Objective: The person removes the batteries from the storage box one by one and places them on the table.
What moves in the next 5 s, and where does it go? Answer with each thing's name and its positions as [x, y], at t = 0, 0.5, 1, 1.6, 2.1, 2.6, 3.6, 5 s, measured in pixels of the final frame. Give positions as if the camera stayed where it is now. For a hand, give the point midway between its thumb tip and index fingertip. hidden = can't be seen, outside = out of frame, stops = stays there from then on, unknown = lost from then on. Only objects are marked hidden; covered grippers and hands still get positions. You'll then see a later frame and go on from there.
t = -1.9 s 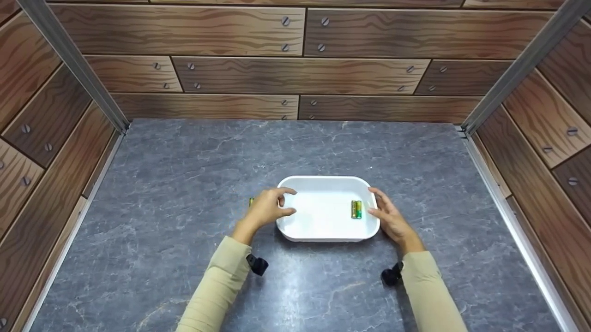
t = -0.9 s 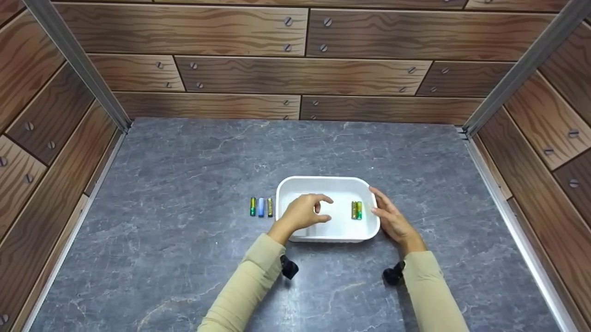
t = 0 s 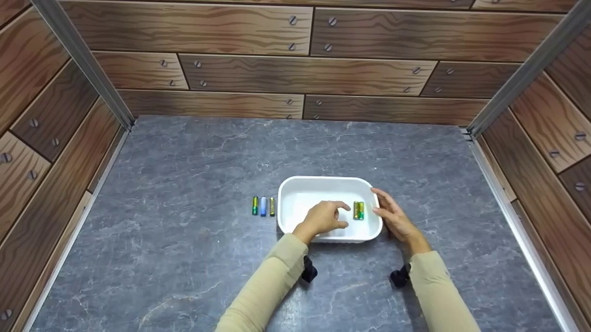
gold and black battery: [356, 210] [356, 210] [355, 210] [356, 210] [355, 209] [352, 205] [340, 204] [307, 202]
left hand: [356, 221] [363, 215] [362, 213] [361, 216] [361, 213] [359, 210] [348, 208] [317, 206]

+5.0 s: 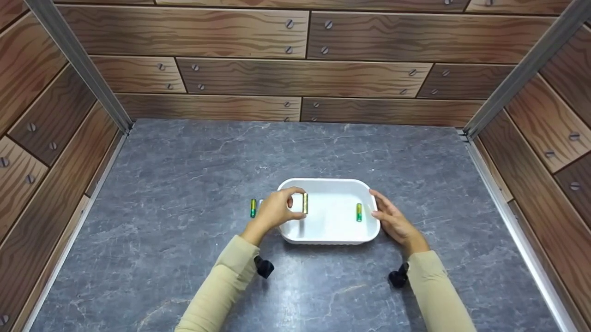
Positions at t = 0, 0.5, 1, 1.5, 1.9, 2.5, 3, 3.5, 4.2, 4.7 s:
gold and black battery: [305, 204] [294, 203] [281, 203] [271, 205] [260, 207] [247, 209] [243, 209] [243, 209] hidden hidden
left hand: [315, 208] [305, 207] [291, 208] [283, 209] [271, 211] [259, 213] [255, 213] [254, 213] [270, 204] [293, 206]

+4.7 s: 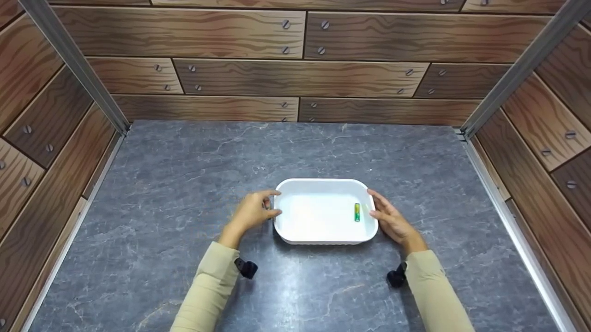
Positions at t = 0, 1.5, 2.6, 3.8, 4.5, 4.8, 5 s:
green and yellow battery: [356, 212] [356, 212] [357, 212] [356, 212] [350, 208] [345, 207] [343, 207]
left hand: [291, 206] [355, 220] [364, 216] [363, 216] [357, 213] [353, 212] [351, 212]

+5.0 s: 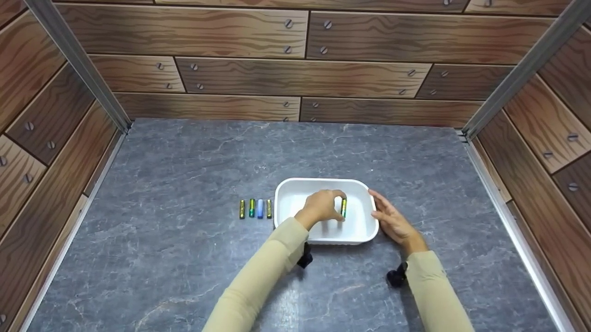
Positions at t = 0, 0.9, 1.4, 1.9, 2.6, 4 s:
green and yellow battery: [344, 207] [321, 209] [304, 206] [292, 203] [265, 202] [237, 207]
left hand: [352, 212] [332, 214] [315, 211] [304, 208] [277, 207] [250, 211]

